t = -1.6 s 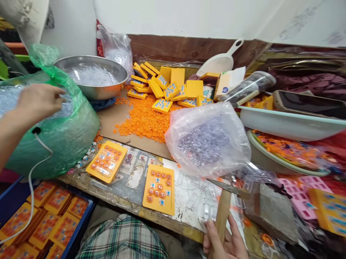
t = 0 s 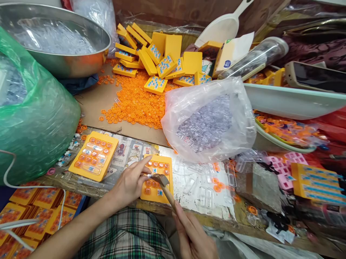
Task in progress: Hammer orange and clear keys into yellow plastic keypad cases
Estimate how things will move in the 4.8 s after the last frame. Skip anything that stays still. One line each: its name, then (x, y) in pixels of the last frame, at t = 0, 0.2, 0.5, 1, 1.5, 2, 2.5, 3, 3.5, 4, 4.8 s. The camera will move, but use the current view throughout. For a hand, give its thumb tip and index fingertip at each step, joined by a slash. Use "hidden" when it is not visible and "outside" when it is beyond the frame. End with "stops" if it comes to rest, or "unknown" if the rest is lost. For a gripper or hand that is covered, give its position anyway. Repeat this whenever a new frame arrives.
wooden-handled hammer: (170, 199) (184, 196) (176, 193) (193, 227) stops
yellow keypad case with orange keys: (157, 179) (159, 180) (150, 182) (146, 199) (151, 200) (152, 203) (152, 201) (155, 197) (157, 190) (154, 189) (153, 180)
left hand: (145, 175)/(151, 157) (146, 173)/(142, 156) (155, 177)/(150, 168) (148, 192)/(145, 181) (144, 183)/(150, 178) (148, 187)/(150, 180) (152, 187)/(149, 177) (146, 185)/(151, 178) (157, 202)/(158, 179) (162, 211)/(154, 178) (163, 195)/(150, 166)
right hand: (180, 223)/(176, 203) (177, 208)/(180, 188) (167, 189)/(168, 173) (178, 170)/(173, 162) (164, 197)/(147, 187) (163, 199)/(149, 192) (164, 193)/(169, 173) (191, 184)/(188, 183) (172, 212)/(163, 208) (172, 209)/(162, 208) (196, 159)/(192, 154)

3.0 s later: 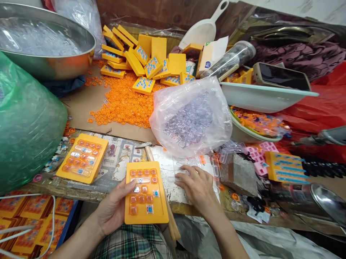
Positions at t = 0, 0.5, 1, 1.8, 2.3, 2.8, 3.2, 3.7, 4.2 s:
yellow keypad case with orange keys: (145, 192) (146, 185) (143, 184) (142, 176) (146, 176) (149, 174) (150, 178) (138, 179) (132, 179)
left hand: (135, 181)/(141, 174) (146, 196)/(147, 175) (150, 203)/(143, 174) (150, 189)/(140, 164) (142, 171)/(139, 159) (150, 170)/(144, 159) (152, 177)/(144, 162) (141, 176)/(134, 161) (136, 180)/(132, 165)
right hand: (179, 177)/(176, 176) (160, 204)/(151, 201) (160, 201)/(150, 201) (180, 152)/(178, 148) (179, 132)/(178, 128) (168, 176)/(170, 170) (162, 178)/(167, 176) (157, 185)/(167, 173) outside

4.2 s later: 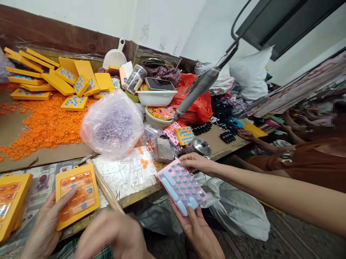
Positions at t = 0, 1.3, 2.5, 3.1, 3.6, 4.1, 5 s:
pink keypad with blue keys: (182, 186) (179, 191) (139, 189) (106, 188) (116, 188) (126, 188) (125, 202)
left hand: (79, 192)/(75, 180) (169, 193)/(162, 183) (144, 173)/(139, 155) (102, 183)/(99, 172) unknown

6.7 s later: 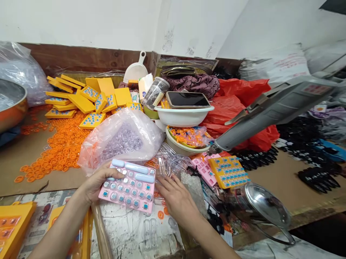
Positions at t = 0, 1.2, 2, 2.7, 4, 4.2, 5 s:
pink keypad with blue keys: (129, 186) (140, 190) (149, 231) (148, 221) (147, 225) (149, 222) (160, 222)
left hand: (123, 178)/(126, 168) (120, 169)/(130, 167) (129, 222)/(144, 198) (123, 196)/(139, 198) (134, 197)/(147, 197) (134, 195)/(151, 198) (147, 221)/(150, 203)
right hand: (169, 193)/(154, 185) (154, 208)/(160, 199) (158, 190)/(163, 177) (173, 217)/(176, 193) (142, 236)/(141, 200) (135, 251)/(129, 216) (183, 236)/(183, 205)

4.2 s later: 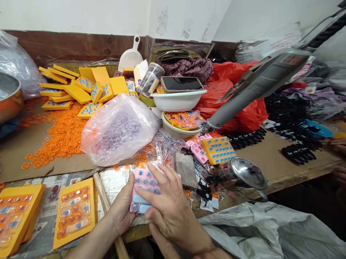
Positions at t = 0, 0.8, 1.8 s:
pink keypad with blue keys: (149, 191) (158, 191) (149, 197)
left hand: (135, 171)/(150, 174) (147, 189)/(149, 177) (139, 193)/(142, 186)
right hand: (137, 210)/(131, 185) (177, 198)/(178, 177) (175, 145)/(177, 140)

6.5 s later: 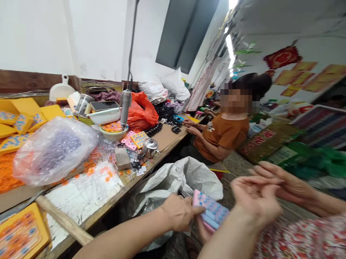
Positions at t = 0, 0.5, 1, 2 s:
wooden-handled hammer: (65, 221) (65, 221) (70, 190) (72, 199)
yellow keypad case with orange keys: (22, 236) (17, 222) (37, 219) (47, 212)
left hand: (194, 224)/(204, 210) (29, 224)/(28, 204) (41, 239)/outside (29, 174)/(39, 172)

